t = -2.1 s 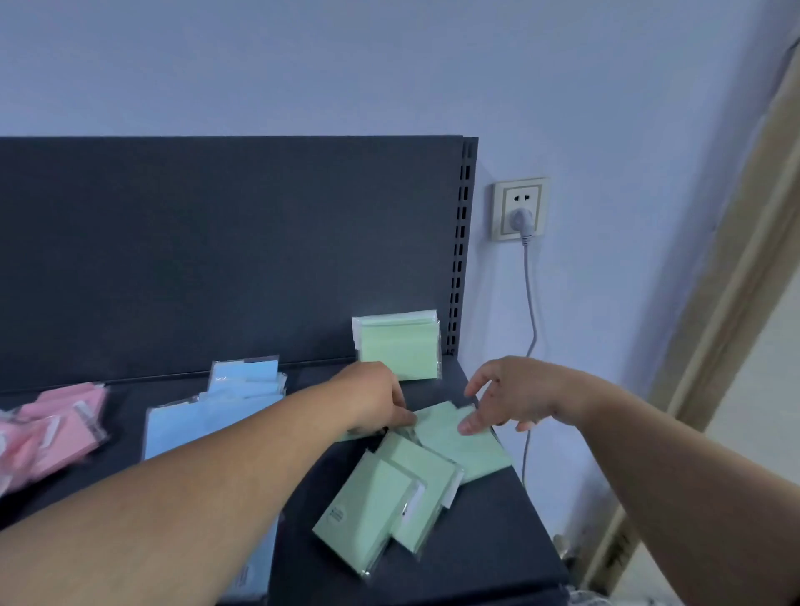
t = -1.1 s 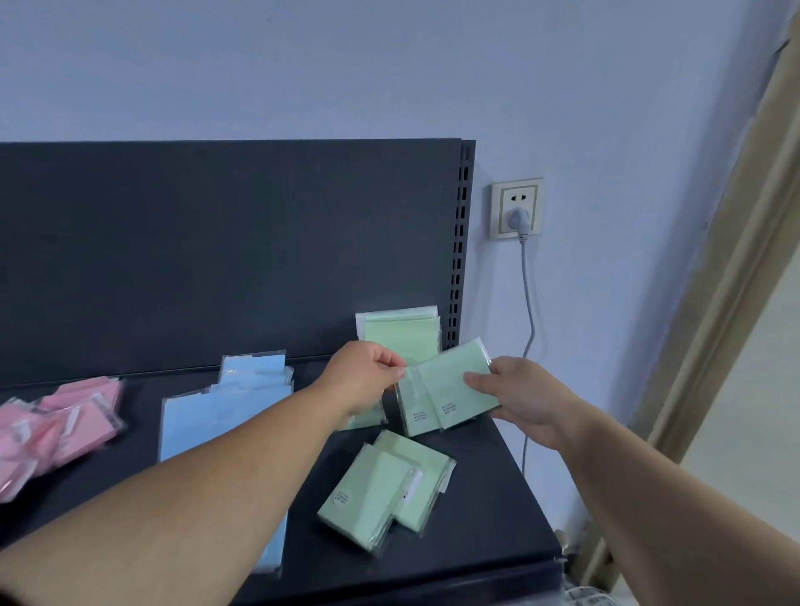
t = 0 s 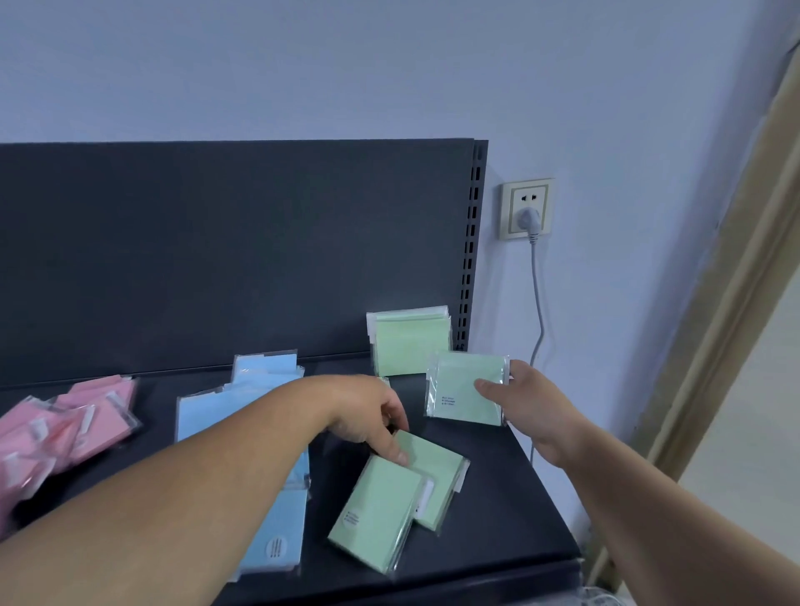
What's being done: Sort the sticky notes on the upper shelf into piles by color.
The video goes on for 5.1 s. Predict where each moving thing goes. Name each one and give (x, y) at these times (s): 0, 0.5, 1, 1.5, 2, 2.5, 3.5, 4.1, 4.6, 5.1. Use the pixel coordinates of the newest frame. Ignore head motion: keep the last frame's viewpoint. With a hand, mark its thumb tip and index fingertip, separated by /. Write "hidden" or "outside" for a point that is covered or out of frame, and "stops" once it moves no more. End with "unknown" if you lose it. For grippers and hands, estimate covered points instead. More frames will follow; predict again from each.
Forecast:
green square sticky note pack: (432, 476) (419, 420) (444, 393) (430, 369) (415, 359) (416, 360) (416, 360) (416, 360) (416, 360) hidden
small green sticky note pack: (378, 514) (378, 514) (378, 514) (378, 514) (378, 514) (378, 514) (406, 468) (404, 474) (414, 424) (422, 379)
small green sticky note pack: (376, 417) (376, 417) (376, 417) (376, 417) (376, 417) (368, 413) (381, 397) (386, 402) (392, 400) (394, 366)
left hand: (410, 458)/(408, 431) (416, 415)/(392, 381) (430, 395)/(414, 361) (418, 377)/(401, 356) (396, 368)/(374, 336) (388, 418)/(352, 382) (377, 379)/(388, 363) (374, 373)/(391, 363) (421, 422)/(413, 376) (407, 398)/(380, 349)
right hand: (473, 381)/(477, 381) (461, 376)/(466, 379) (454, 398)/(458, 364) (439, 371)/(447, 345) (423, 363)/(440, 314) (428, 380)/(457, 327) (397, 475)/(431, 435) (396, 490)/(413, 430) (405, 444)/(426, 373) (429, 396)/(438, 341)

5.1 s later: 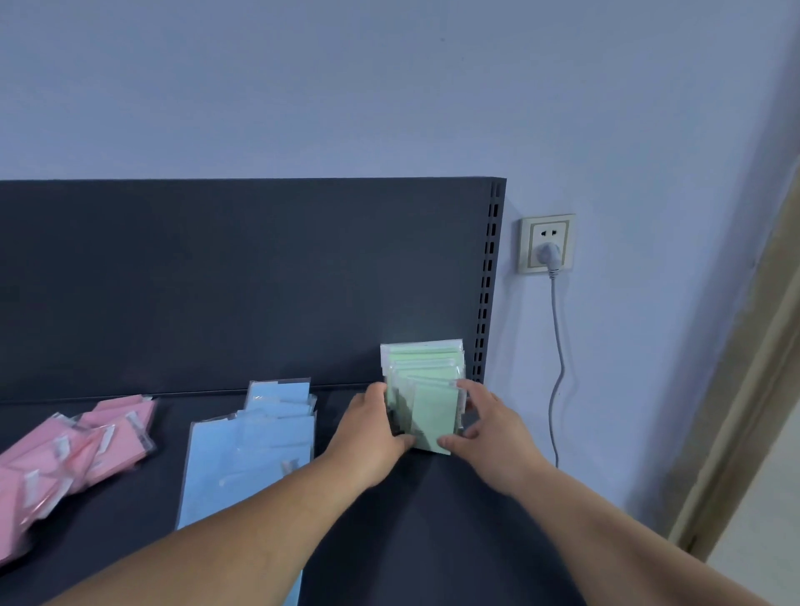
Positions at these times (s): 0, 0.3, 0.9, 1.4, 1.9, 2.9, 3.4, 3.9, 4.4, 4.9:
large blue sticky note pack: hidden hidden hidden hidden hidden (256, 413) (245, 385) (316, 367) (324, 385) (337, 372)
large blue sticky note pack: hidden hidden hidden hidden hidden (210, 400) (226, 362) (322, 405) (315, 367) (324, 413)
large blue sticky note pack: hidden hidden hidden hidden hidden hidden (246, 445) (249, 427) (259, 428) (250, 431)
left hand: (417, 435)/(392, 382) (420, 430)/(386, 360) (428, 426)/(389, 365) (435, 430)/(386, 370) (261, 390)/(238, 359) (208, 368)/(206, 347) (217, 341)/(233, 332) (241, 390)/(238, 380) (245, 435)/(220, 456) (237, 421)/(237, 422)
right hand: (439, 435)/(451, 377) (430, 427)/(448, 357) (428, 422)/(461, 354) (431, 413)/(464, 357) (352, 405)/(354, 387) (254, 398)/(268, 378) (271, 361)/(276, 361) (335, 357)/(343, 343) (344, 370)/(341, 363) (361, 362)/(355, 360)

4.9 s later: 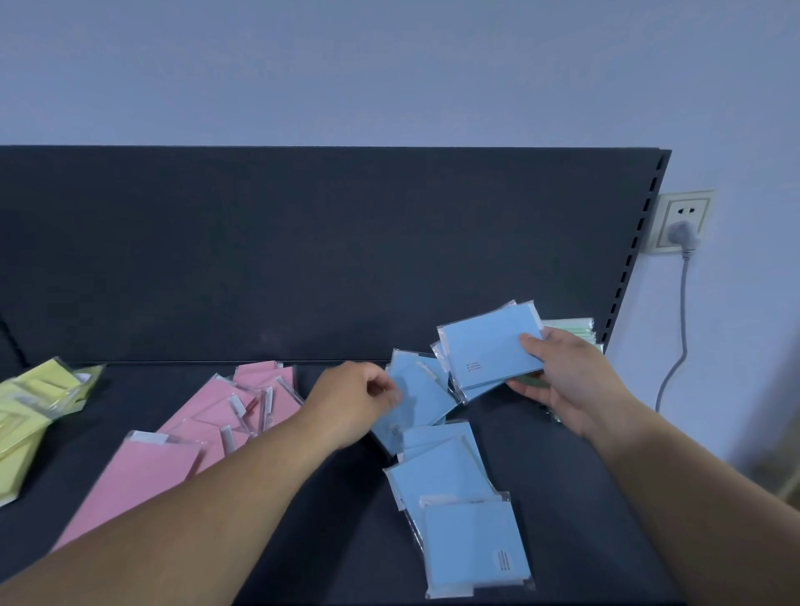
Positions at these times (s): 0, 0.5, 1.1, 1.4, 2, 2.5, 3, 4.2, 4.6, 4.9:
large blue sticky note pack: (491, 346) (498, 360) (499, 355) (504, 352) (454, 353) (422, 351) (477, 330) (445, 336) (435, 338) (461, 313)
large blue sticky note pack: (480, 386) (490, 402) (485, 396) (484, 389) (440, 397) (424, 396) (474, 370) (423, 389) hidden hidden
large blue sticky note pack: (414, 400) (418, 395) (418, 395) (391, 420) (385, 357) hidden hidden hidden hidden hidden
large blue sticky note pack: hidden hidden hidden hidden hidden hidden (393, 395) (411, 346) (418, 358) (446, 334)
blue square sticky note pack: (439, 436) (439, 446) (412, 382) (425, 421) stops
left hand: (400, 390)/(395, 390) (425, 442)/(405, 442) (374, 356)/(376, 356) (389, 399)/(387, 389) (358, 323)/(366, 326) (405, 326)/(392, 306) (396, 366)/(382, 353) (421, 316)/(427, 315) (415, 345)/(378, 319) (400, 354)/(388, 337)
right hand: (520, 338)/(510, 335) (528, 354)/(522, 359) (527, 354)/(520, 355) (530, 354)/(526, 355) (480, 345)/(469, 342) (442, 346)/(454, 321) (491, 328)/(500, 309) (432, 344)/(439, 330) (430, 366)/(439, 345) (467, 336)/(476, 335)

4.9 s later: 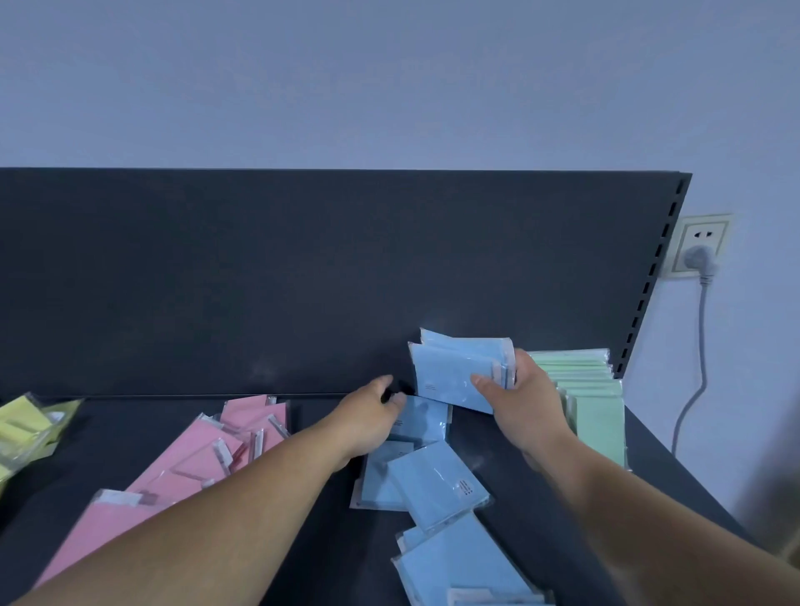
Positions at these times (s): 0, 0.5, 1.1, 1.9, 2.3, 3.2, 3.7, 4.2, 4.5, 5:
large blue sticky note pack: (456, 377) (441, 384) (416, 380) (417, 380) (415, 385) (411, 400) stops
blue square sticky note pack: (436, 484) (436, 484) (436, 484) (436, 484) (436, 484) (421, 500) (420, 454) (409, 413) (429, 437) (430, 429)
blue square sticky note pack: (422, 420) (422, 420) (422, 420) (422, 420) (422, 420) (430, 465) (454, 449) (463, 446) (439, 497) hidden
left hand: (403, 391)/(389, 369) (412, 408)/(409, 411) (396, 383)/(384, 381) (398, 380)/(377, 329) (398, 397)/(394, 347) (412, 525)/(397, 457) (403, 434)/(392, 424) (404, 383)/(389, 356) (441, 418)/(447, 382) (406, 424)/(397, 390)
right hand: (476, 371)/(486, 369) (463, 384)/(466, 375) (441, 385)/(458, 366) (452, 380)/(455, 340) (454, 380)/(444, 351) (443, 462)/(464, 438) (477, 410)/(467, 399) (484, 389)/(475, 379) (445, 416)/(440, 406) (451, 442)/(453, 396)

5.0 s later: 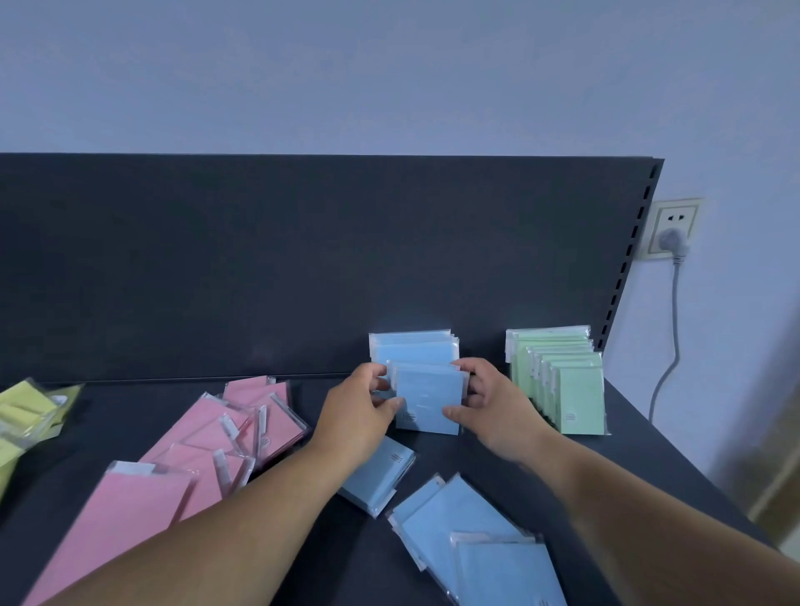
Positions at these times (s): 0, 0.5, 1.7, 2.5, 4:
blue square sticky note pack: (458, 516) (458, 516) (435, 468) (446, 392) (418, 391)
blue sticky note pack with white tab: (508, 575) (508, 575) (482, 516) (509, 571) (509, 571)
left hand: (402, 396)/(393, 366) (394, 393)/(385, 364) (446, 461)/(430, 436) (411, 363)/(414, 356) (390, 396)/(374, 366)
right hand: (444, 412)/(446, 370) (443, 396)/(445, 355) (461, 483)/(465, 438) (460, 384)/(469, 387) (437, 422)/(464, 404)

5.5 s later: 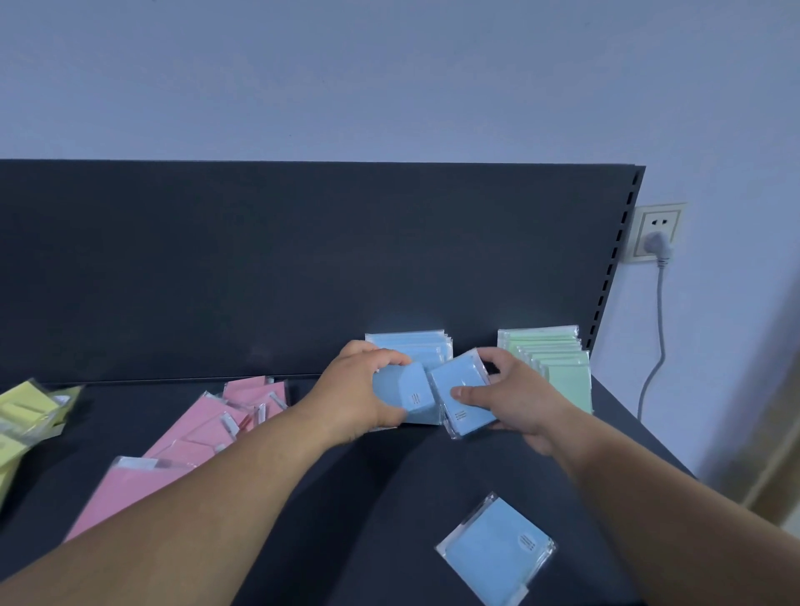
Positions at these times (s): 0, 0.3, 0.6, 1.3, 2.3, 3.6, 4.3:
small blue sticky note pack: (462, 394) (460, 394) (439, 396) (422, 423) (405, 413) hidden hidden
blue sticky note pack with white tab: (496, 550) (496, 550) (496, 550) (496, 550) (456, 418) (415, 395) (421, 392)
left hand: (404, 412)/(412, 361) (389, 398)/(396, 341) (409, 360)/(398, 329) (406, 409)/(403, 384) (394, 401)/(396, 386) (407, 394)/(377, 366) (415, 406)/(386, 346)
right hand: (448, 395)/(459, 366) (450, 383)/(444, 384) (434, 387)/(427, 374) (439, 466)/(448, 408) (454, 410)/(479, 410) (417, 416)/(446, 360) (419, 414)/(446, 345)

